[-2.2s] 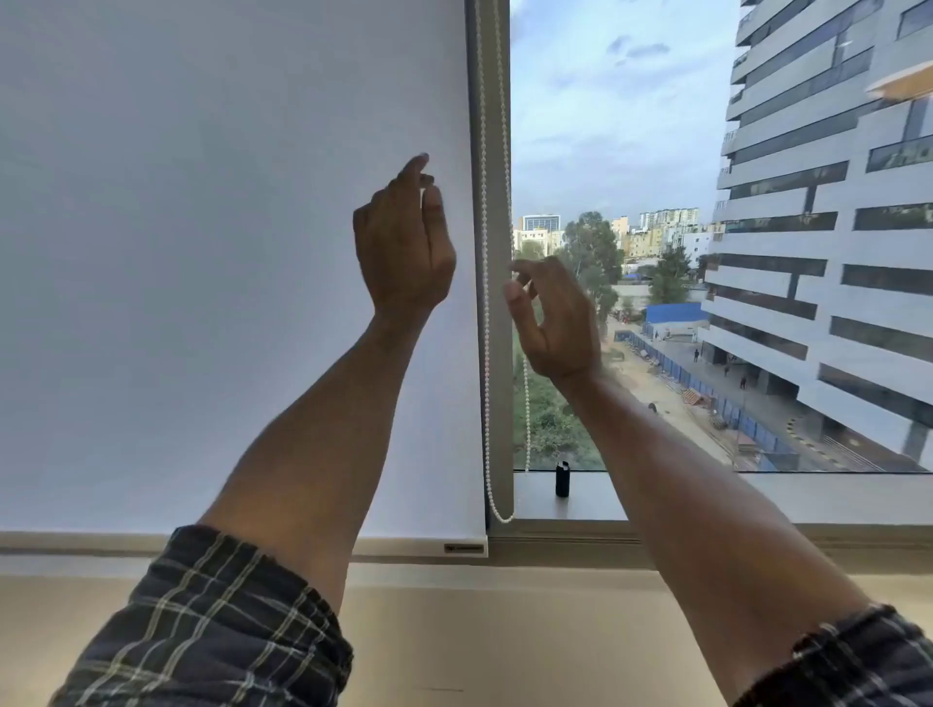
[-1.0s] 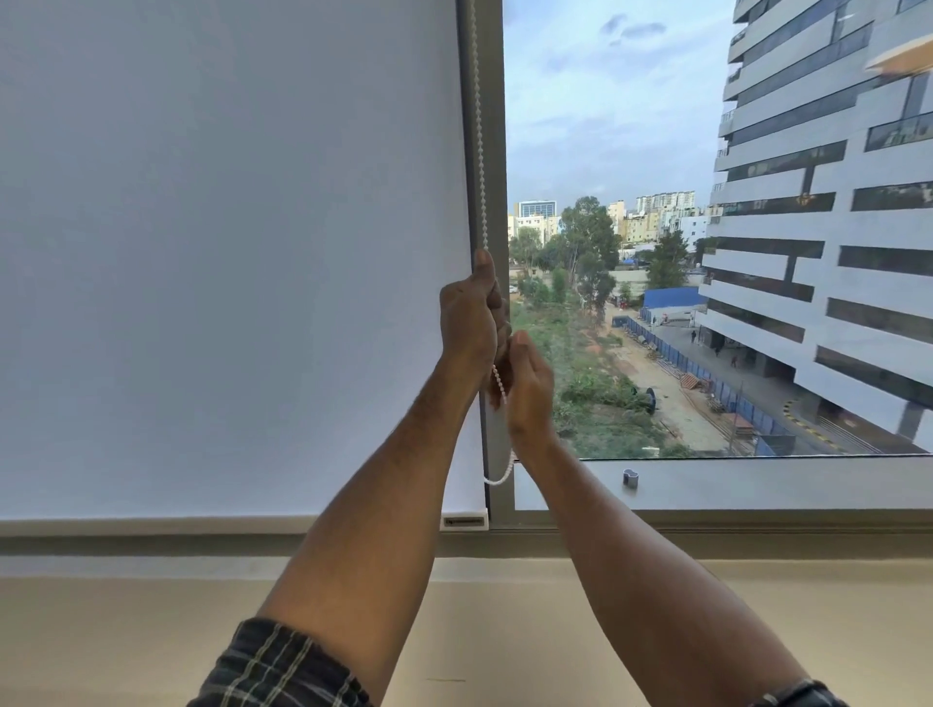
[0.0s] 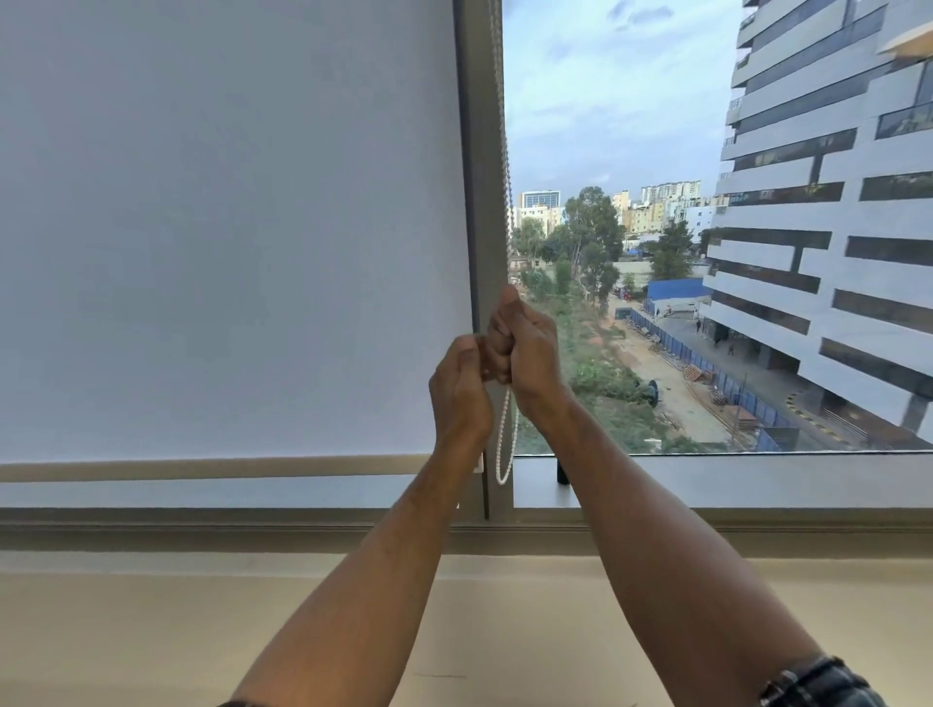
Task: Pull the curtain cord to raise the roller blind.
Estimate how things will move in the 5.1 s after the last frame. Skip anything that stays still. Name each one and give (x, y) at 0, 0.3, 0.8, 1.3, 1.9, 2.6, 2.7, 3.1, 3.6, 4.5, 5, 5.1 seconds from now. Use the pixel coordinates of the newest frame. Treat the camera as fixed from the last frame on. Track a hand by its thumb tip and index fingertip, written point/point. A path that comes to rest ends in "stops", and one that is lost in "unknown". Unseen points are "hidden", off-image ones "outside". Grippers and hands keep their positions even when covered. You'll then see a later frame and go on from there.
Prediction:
white beaded cord loop: (507, 284) (498, 282) (477, 280) (480, 271) (475, 276) (477, 278) (480, 286) (482, 280) (472, 259) (490, 264) (484, 280) (481, 285)
white roller blind: (233, 236) (238, 228) (224, 197) (225, 200) (228, 184) (197, 136) (196, 137) (200, 128) (208, 92) (207, 49) (188, 21) (155, 23)
left hand: (464, 341)/(500, 353) (480, 237)/(523, 281) (478, 296)/(494, 355) (484, 374)/(496, 425) (463, 246)/(502, 291) (478, 327)/(508, 387) (481, 345)/(499, 407) (456, 368)/(489, 407) (460, 232)/(476, 291) (480, 368)/(491, 423) (447, 259)/(501, 288) (458, 228)/(510, 270)
right hand: (505, 292)/(504, 337) (494, 339)/(499, 377) (512, 366)/(493, 380) (478, 258)/(466, 303) (473, 365)/(465, 395) (530, 270)/(486, 276) (521, 250)/(469, 262) (480, 265)/(475, 311) (466, 371)/(465, 406) (488, 252)/(472, 296) (484, 346)/(481, 385) (479, 360)/(479, 400)

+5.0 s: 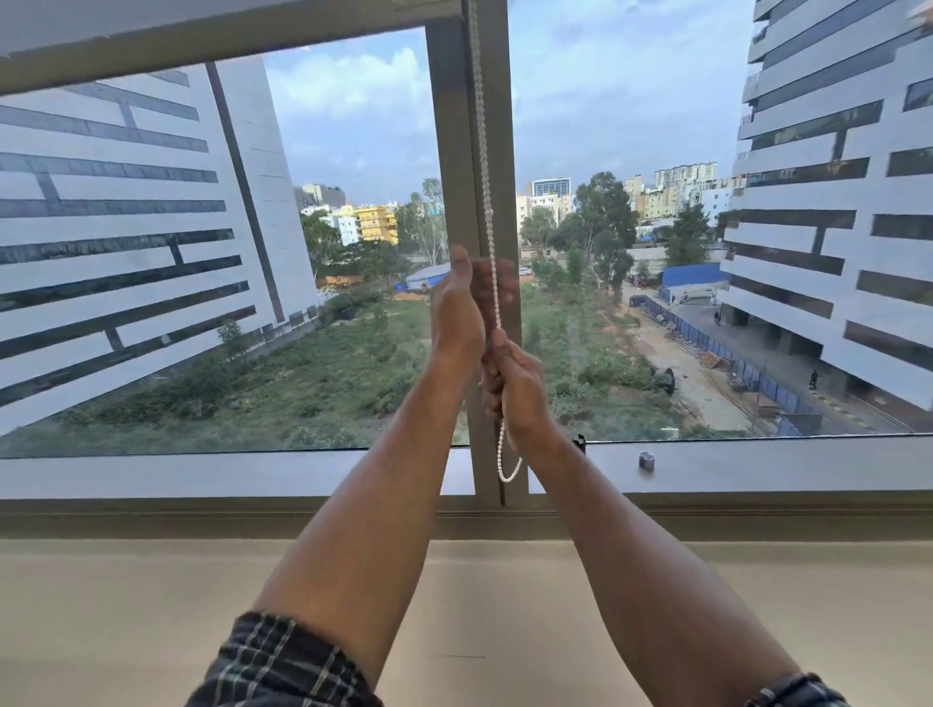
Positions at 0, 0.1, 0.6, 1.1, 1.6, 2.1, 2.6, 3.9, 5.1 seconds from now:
white beaded cord loop: (494, 270) (491, 274) (483, 255) (479, 275) (484, 281) (509, 280) (487, 249) (501, 277) (491, 252)
white roller blind: (204, 29) (174, 32) (125, 37) (22, 37) hidden hidden hidden hidden hidden
left hand: (457, 250)/(511, 277) (467, 219)/(519, 259) (477, 216)/(496, 239) (472, 273)/(488, 335) (489, 346)/(493, 410) (493, 386)/(503, 397) (492, 234)/(514, 288) (447, 282)/(493, 300) (490, 336)/(500, 385)
right hand: (495, 334)/(493, 373) (491, 348)/(491, 388) (489, 362)/(484, 396) (477, 399)/(465, 415) (506, 254)/(483, 256) (503, 288)/(504, 335) (480, 363)/(478, 393) (491, 320)/(470, 345) (494, 230)/(461, 265)

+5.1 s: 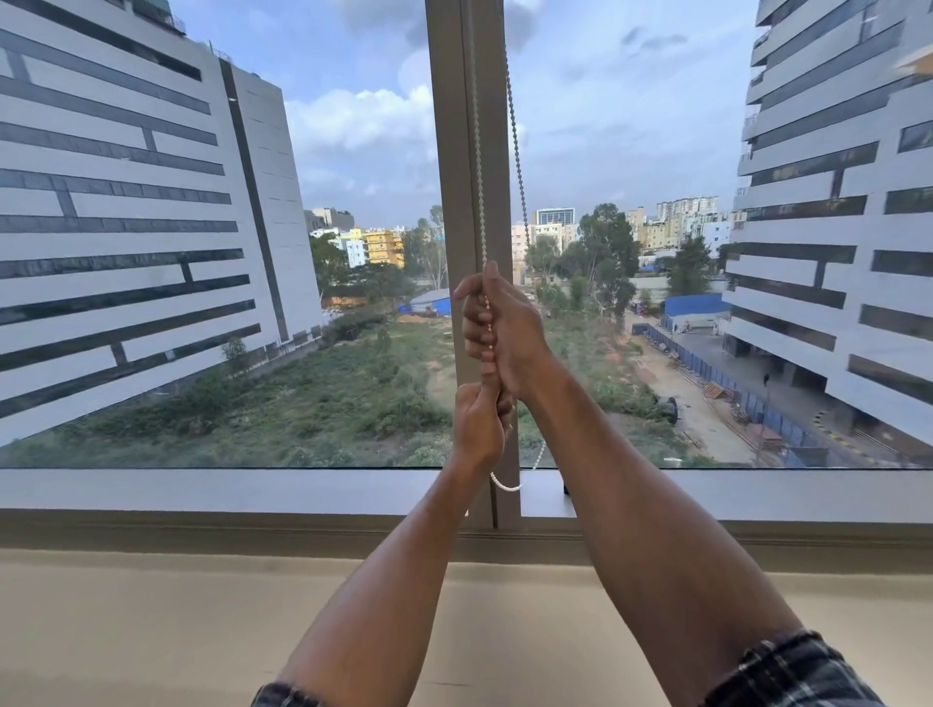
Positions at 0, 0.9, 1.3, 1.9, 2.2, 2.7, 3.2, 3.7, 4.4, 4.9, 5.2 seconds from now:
white beaded cord loop: (485, 284) (478, 279) (483, 292) (489, 284) (490, 285) (494, 275) (509, 287) (516, 283) (510, 278) (494, 280) (500, 268)
left hand: (484, 361)/(492, 408) (476, 271)/(503, 316) (484, 319)/(495, 367) (479, 384)/(507, 417) (447, 294)/(487, 313) (490, 259)/(502, 315) (510, 346)/(514, 400) (495, 370)/(517, 381) (508, 288)/(534, 330) (503, 336)/(506, 393) (502, 361)/(508, 407)
right hand: (489, 264)/(457, 295) (478, 385)/(479, 417) (522, 349)/(504, 344) (488, 271)/(489, 315) (480, 338)/(465, 365) (528, 333)/(505, 338) (512, 242)/(478, 274) (517, 286)/(514, 325) (538, 314)/(506, 325) (491, 207)/(463, 241) (502, 235)/(495, 272)

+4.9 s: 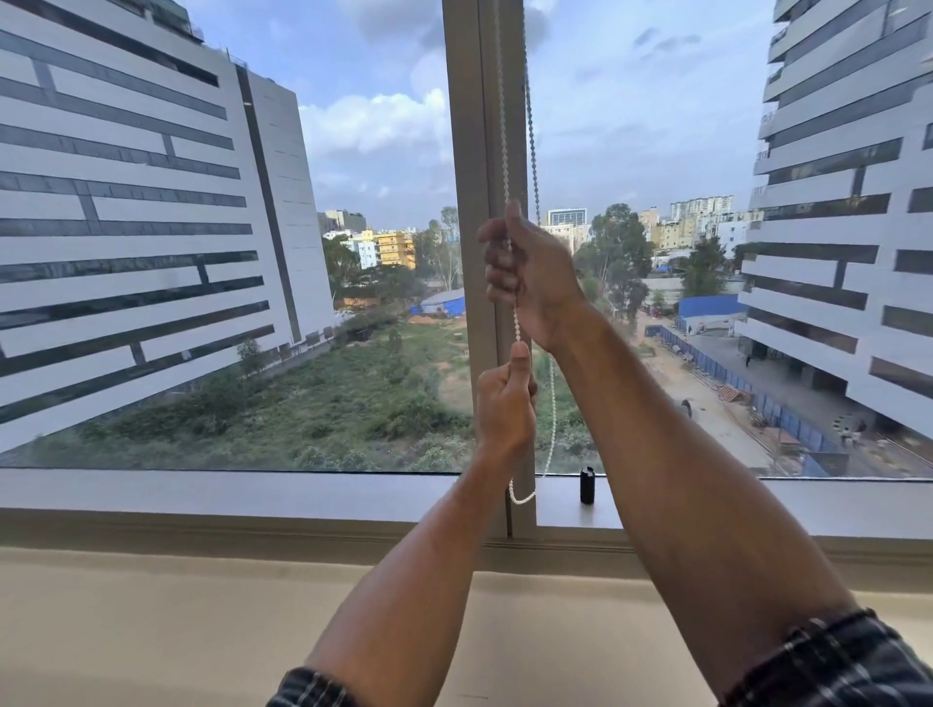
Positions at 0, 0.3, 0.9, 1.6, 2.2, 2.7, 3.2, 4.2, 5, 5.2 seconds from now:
white beaded cord loop: (513, 284) (519, 271) (535, 285) (512, 293) (514, 290) (509, 316) (511, 285) (510, 291) (511, 318) (509, 327)
left hand: (521, 342)/(525, 401) (519, 367)/(526, 415) (480, 333)/(511, 346) (513, 274)/(511, 325) (517, 358)/(524, 406) (459, 325)/(499, 346) (504, 257)/(508, 312) (480, 337)/(502, 355) (503, 230)/(507, 273) (498, 234)/(506, 276)
right hand: (510, 208)/(482, 244) (521, 238)/(514, 276) (527, 277)/(517, 317) (536, 365)/(519, 382) (515, 259)/(508, 296) (506, 322)/(496, 356) (515, 358)/(509, 376) (515, 272)/(511, 311) (511, 337)/(505, 368) (504, 362)/(493, 388)

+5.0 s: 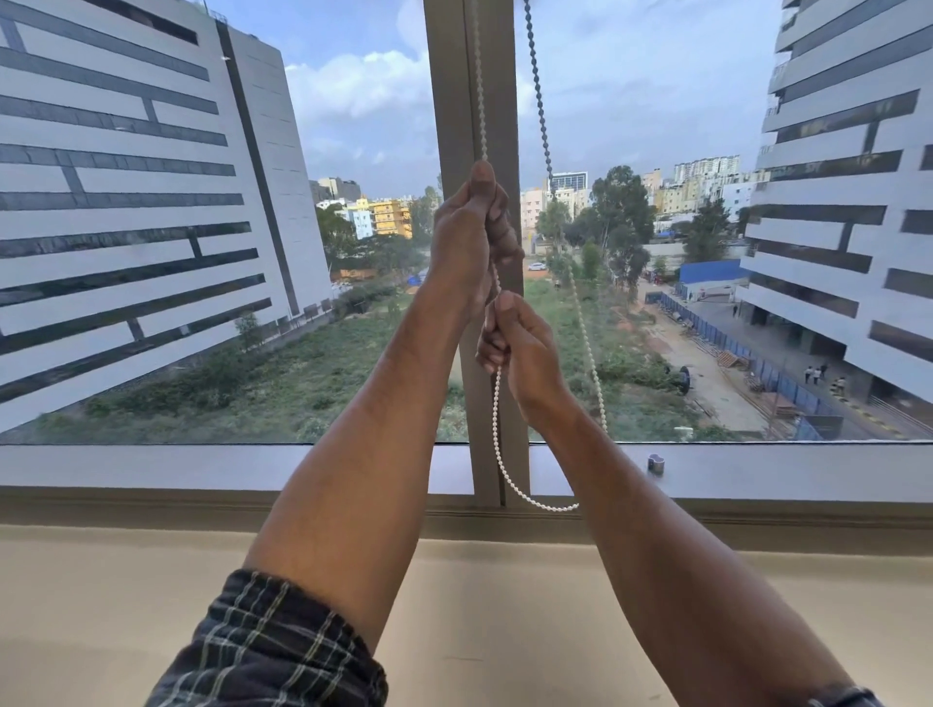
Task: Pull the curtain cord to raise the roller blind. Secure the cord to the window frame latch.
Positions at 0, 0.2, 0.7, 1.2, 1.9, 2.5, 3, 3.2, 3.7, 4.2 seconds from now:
white beaded cord loop: (494, 270) (492, 281) (515, 284) (506, 334) (511, 348) (511, 348) (511, 348) (511, 348) (525, 353) (496, 348)
black plastic cord holder: hidden hidden hidden hidden (585, 450) (584, 455) (575, 481) (552, 486) (527, 480) (500, 473)
small grey holder cap: (656, 465) (656, 465) (656, 465) (655, 463) (654, 461) (652, 459) (609, 467) (589, 471) (529, 482) hidden
left hand: (486, 170)/(491, 220) (481, 175)/(489, 223) (529, 262)/(516, 238) (660, 380)/(688, 354) (593, 460)/(563, 428) (593, 457)/(581, 454) (587, 490)/(574, 496) (569, 496)/(555, 501) (526, 499)/(529, 497) (503, 474)/(517, 465)
right hand: (498, 296)/(491, 330) (491, 323)/(479, 352) (539, 378)/(531, 366) (624, 399)/(623, 395) (641, 465)/(649, 441) (650, 459)/(647, 454) (633, 438)/(609, 446) (581, 443)/(561, 437) (479, 496)/(479, 466) (543, 425)/(543, 430)

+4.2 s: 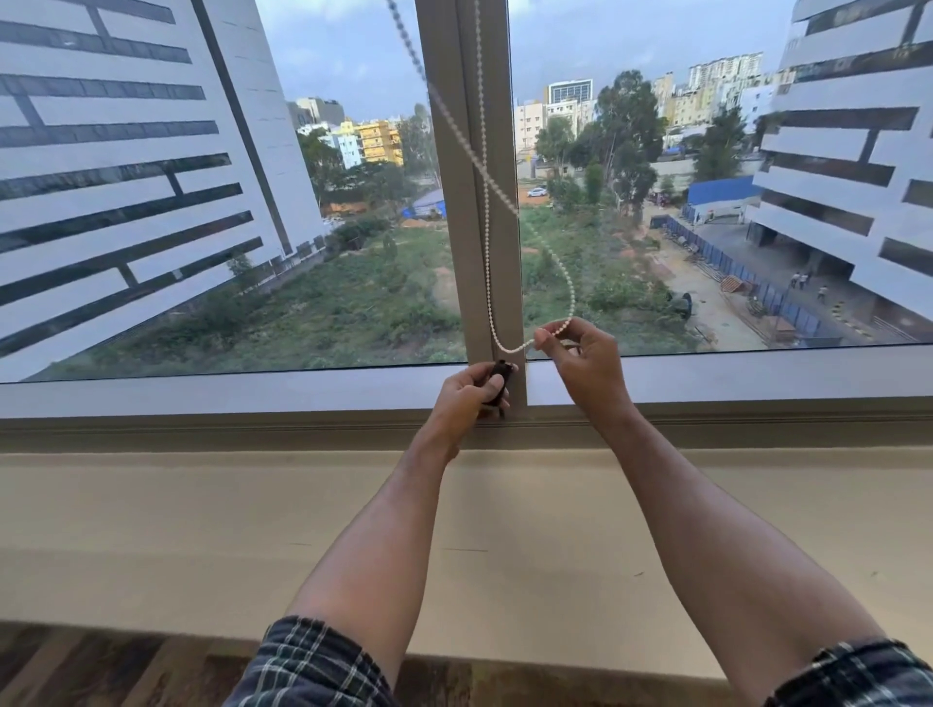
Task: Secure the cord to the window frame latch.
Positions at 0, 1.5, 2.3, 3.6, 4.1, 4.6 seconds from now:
white beaded cord loop: (488, 255) (481, 240) (499, 236) (487, 238) (466, 235) (450, 324)
black plastic cord holder: (497, 383) (487, 358) (488, 358) (490, 356) (494, 351) (491, 343)
small grey holder cap: hidden hidden (505, 308) (507, 331) (506, 323) (500, 320)
left hand: (499, 383)/(514, 375) (491, 333)/(492, 349) (496, 333)/(496, 349) (484, 321)/(504, 349) (485, 325)/(504, 346) (476, 318)/(500, 336)
right hand: (537, 334)/(537, 339) (543, 371)/(534, 360) (492, 318)/(504, 303) (509, 351)/(498, 331) (504, 338)/(499, 321) (501, 331)/(497, 321)

